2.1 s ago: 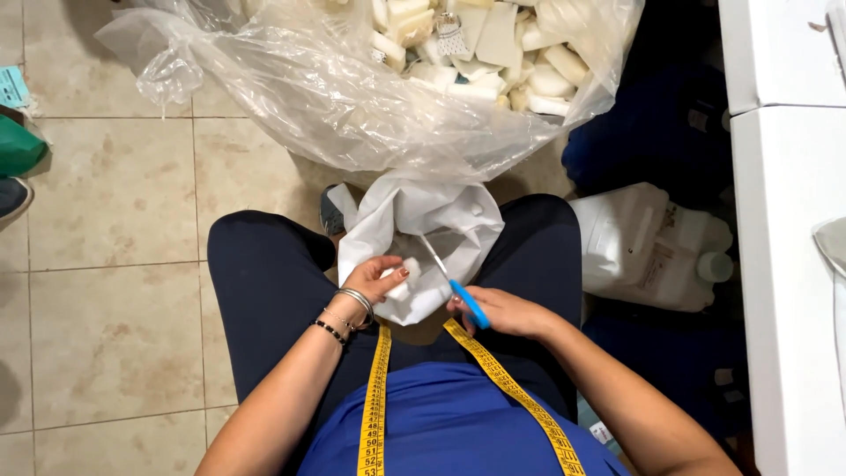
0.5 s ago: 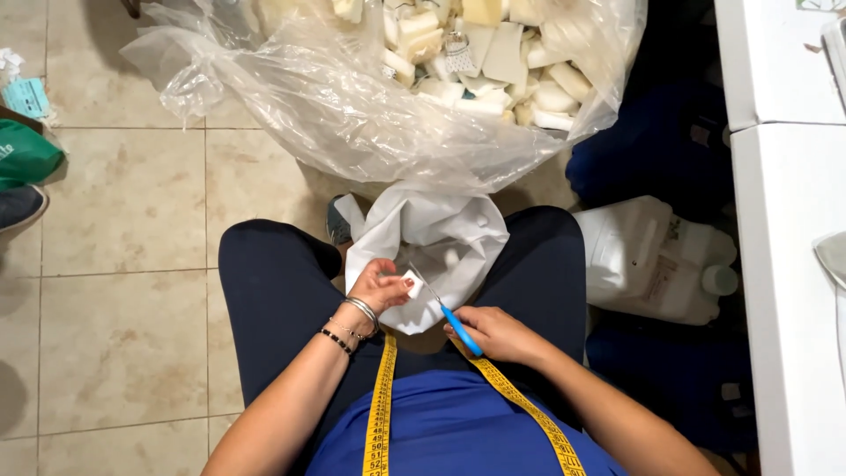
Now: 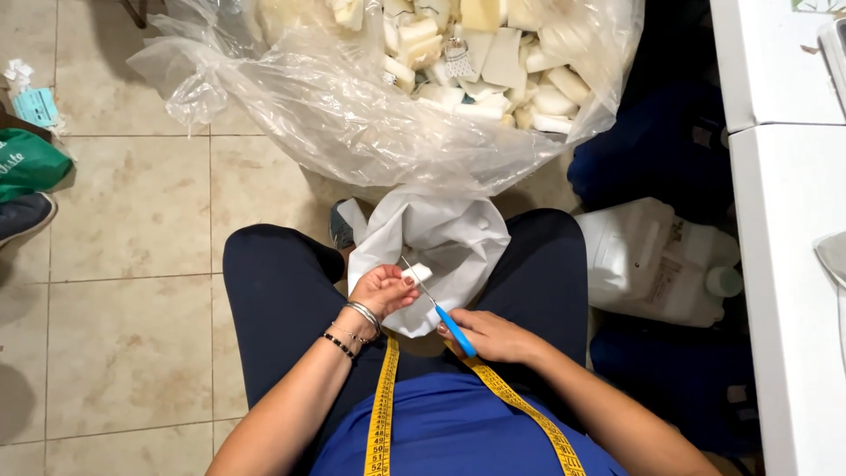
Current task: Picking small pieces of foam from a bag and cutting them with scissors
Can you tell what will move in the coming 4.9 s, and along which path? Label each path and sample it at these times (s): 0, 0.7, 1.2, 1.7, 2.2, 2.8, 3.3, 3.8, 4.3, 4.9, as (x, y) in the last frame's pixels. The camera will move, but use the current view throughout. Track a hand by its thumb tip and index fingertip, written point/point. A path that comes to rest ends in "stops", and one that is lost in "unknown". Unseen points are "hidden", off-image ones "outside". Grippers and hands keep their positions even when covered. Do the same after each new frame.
blue-handled scissors: (440, 311) (489, 280) (516, 266) (508, 261) (458, 333) (455, 300) (435, 318) (437, 317) (438, 318) (446, 335)
cream foam chunk: (398, 71) (398, 71) (419, 80) (448, 92) (407, 282) (428, 274) (421, 281) (421, 287) (416, 284) (425, 308)
left hand: (410, 279)/(402, 272) (421, 271)/(410, 256) (414, 65)/(408, 19) (442, 116)/(434, 88) (401, 285)/(402, 270) (429, 276)/(433, 271) (423, 284)/(424, 276) (424, 288)/(425, 280) (421, 286)/(423, 280) (429, 306)/(430, 302)
right hand: (438, 331)/(451, 342) (486, 304)/(473, 302) (520, 291)/(490, 279) (516, 287)/(482, 278) (467, 356)/(451, 340) (456, 320)/(448, 306) (434, 339)/(443, 349) (436, 338)/(444, 353) (438, 336)/(442, 350) (449, 358)/(458, 354)

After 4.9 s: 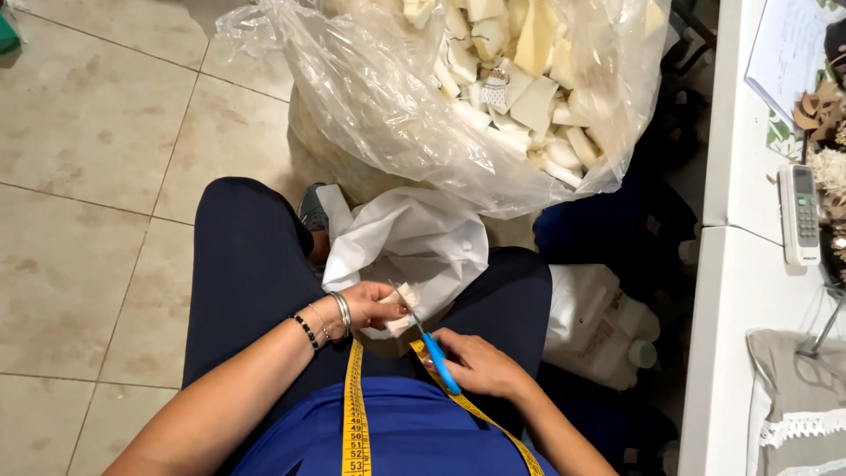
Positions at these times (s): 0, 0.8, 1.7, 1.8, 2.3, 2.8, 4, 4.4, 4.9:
blue-handled scissors: (426, 337) (421, 316) (419, 317) (420, 314) (423, 317) (442, 315) (427, 321) (421, 313) (419, 313)
cream foam chunk: (399, 308) (397, 293) (400, 300) (397, 297) (398, 296) (393, 274) (398, 291) stops
left hand: (405, 307)/(405, 304) (405, 291)/(403, 295) (402, 295)/(405, 298) (402, 295)/(405, 296) (398, 289)/(402, 289) (396, 284)/(394, 279) (400, 292)/(398, 292) stops
right hand: (426, 360)/(432, 358) (419, 328)/(420, 346) (416, 332)/(415, 345) (417, 334)/(417, 347) (421, 334)/(418, 350) (437, 337)/(437, 344) (423, 341)/(429, 354) (417, 330)/(419, 348) (417, 329)/(415, 348)

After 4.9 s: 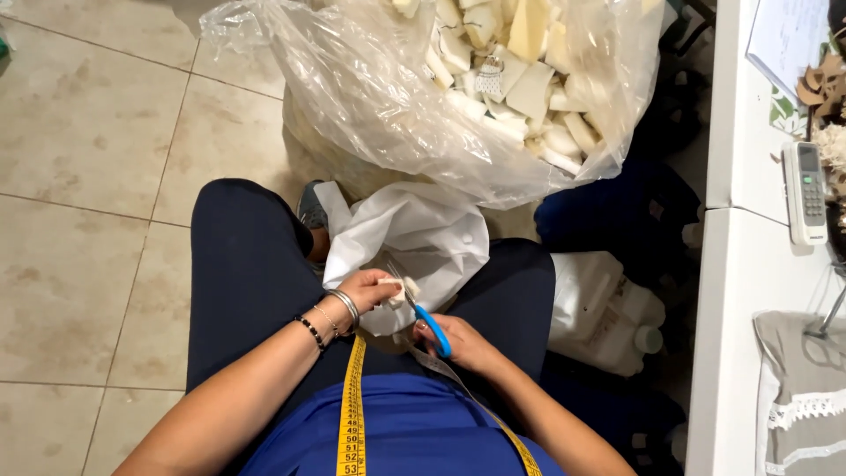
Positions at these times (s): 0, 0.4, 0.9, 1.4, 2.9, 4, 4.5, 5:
blue-handled scissors: (418, 308) (442, 309) (432, 320) (424, 313) (423, 314) (421, 318) (417, 313) (425, 300)
cream foam chunk: (398, 290) (389, 269) (399, 288) (402, 292) (400, 269) (403, 277) (401, 279) (384, 272)
left hand: (398, 291)/(397, 289) (394, 278)/(388, 266) (405, 294)/(399, 296) (404, 292)/(398, 299) (404, 277)/(398, 285) (398, 280)/(397, 285) (398, 286)/(398, 292) (394, 279)/(384, 276)
right hand: (416, 325)/(415, 344) (438, 331)/(441, 344) (429, 342)/(439, 355) (425, 325)/(430, 347) (416, 329)/(419, 344) (414, 337)/(424, 356) (413, 331)/(414, 349) (424, 310)/(413, 325)

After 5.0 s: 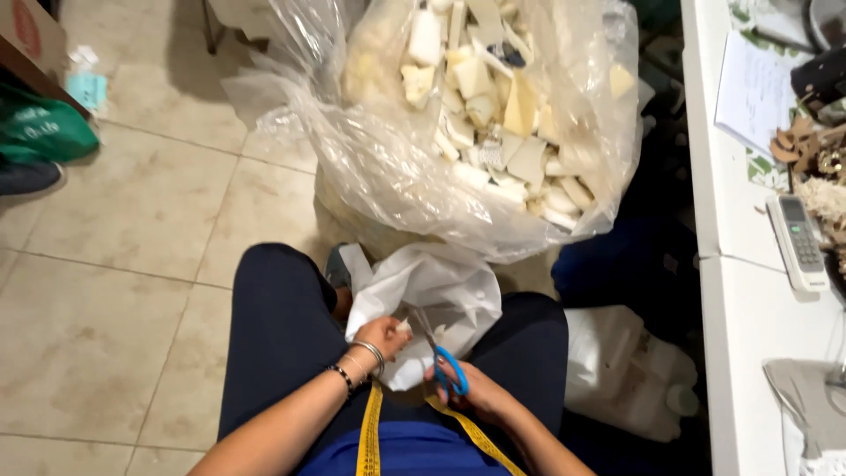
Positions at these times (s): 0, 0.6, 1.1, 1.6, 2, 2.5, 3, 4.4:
blue-handled scissors: (439, 352) (475, 326) (471, 323) (469, 321) (450, 338) (436, 381) (434, 374) (442, 371)
cream foam square: hidden hidden hidden (395, 232) (401, 306) (399, 328) (407, 346) (416, 349)
left hand: (411, 333)/(402, 330) (460, 153)/(463, 156) (486, 147)/(492, 147) (394, 252)/(371, 213) (399, 313)/(392, 291) (404, 322)/(400, 311) (417, 344)/(416, 342) (423, 351)/(420, 346)
right hand: (438, 362)/(428, 377) (460, 346)/(456, 328) unknown

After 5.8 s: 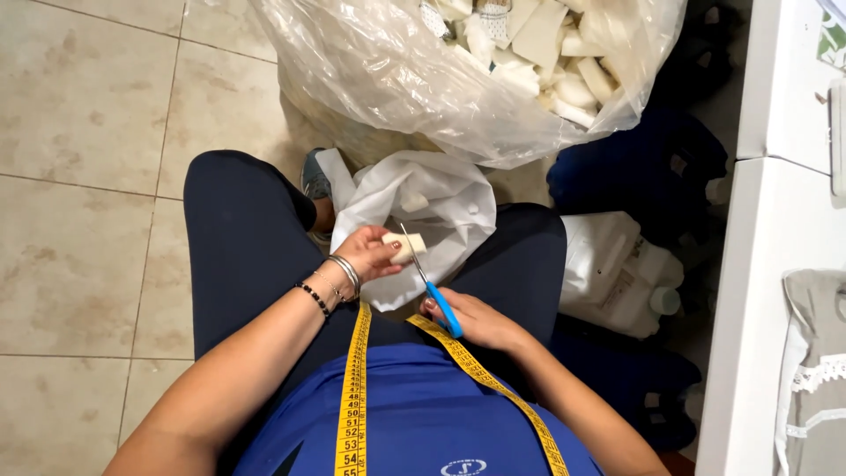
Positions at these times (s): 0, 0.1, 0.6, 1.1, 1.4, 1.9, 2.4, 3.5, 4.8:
blue-handled scissors: (431, 286) (428, 282) (429, 287) (428, 289) (430, 284) (427, 252) (469, 283) (531, 249) (521, 242)
white foam square: hidden hidden hidden hidden hidden hidden (525, 84) (525, 84) (502, 94)
left hand: (397, 242)/(386, 230) (399, 246)/(389, 236) (397, 240)/(386, 235) (404, 259)/(395, 255) (397, 256)/(386, 250) (387, 223)/(389, 214) (353, 214)/(361, 176) (415, 180)/(416, 180) (507, 118)/(500, 103)
right hand: (422, 298)/(430, 316) (421, 300)/(429, 315) (426, 300)/(424, 317) (426, 301)/(427, 322) (428, 299)/(426, 314) (426, 267)/(429, 266) (473, 308)/(472, 299) (513, 270)/(513, 243) (505, 260)/(505, 235)

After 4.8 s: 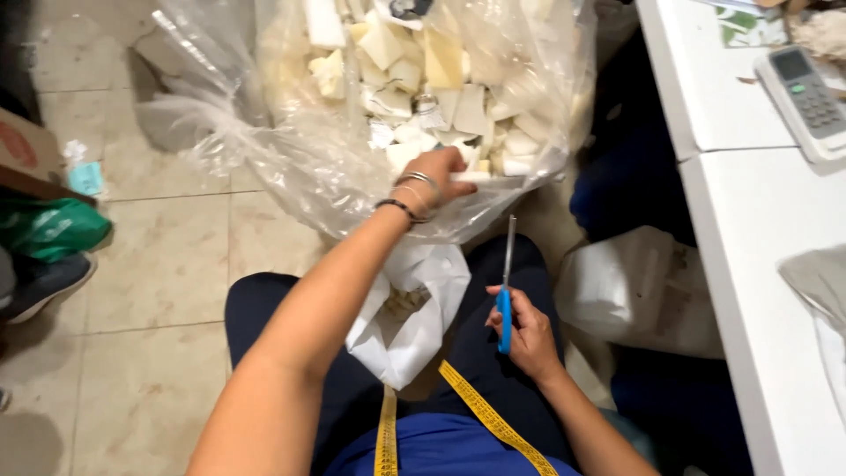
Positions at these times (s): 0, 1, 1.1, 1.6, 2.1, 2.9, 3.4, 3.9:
blue-handled scissors: (505, 292) (463, 342) (441, 361) (421, 365) (428, 351) (433, 353) (450, 358) hidden
white foam square: (461, 164) (387, 310) (391, 332) (411, 322) (414, 317) (407, 319) (428, 325) (411, 304)
left hand: (466, 185)/(458, 173) (380, 324)/(372, 292) (385, 345)/(378, 318) (406, 335)/(404, 320) (409, 322)/(412, 321) (406, 322)/(403, 315) (428, 324)/(424, 326) (408, 308)/(397, 302)
right hand: (492, 313)/(490, 289) (459, 367)/(455, 343) (440, 383)/(443, 366) (419, 392)/(431, 381) (425, 375)/(436, 382) (427, 376)/(442, 382) (447, 376)/(454, 380) unknown

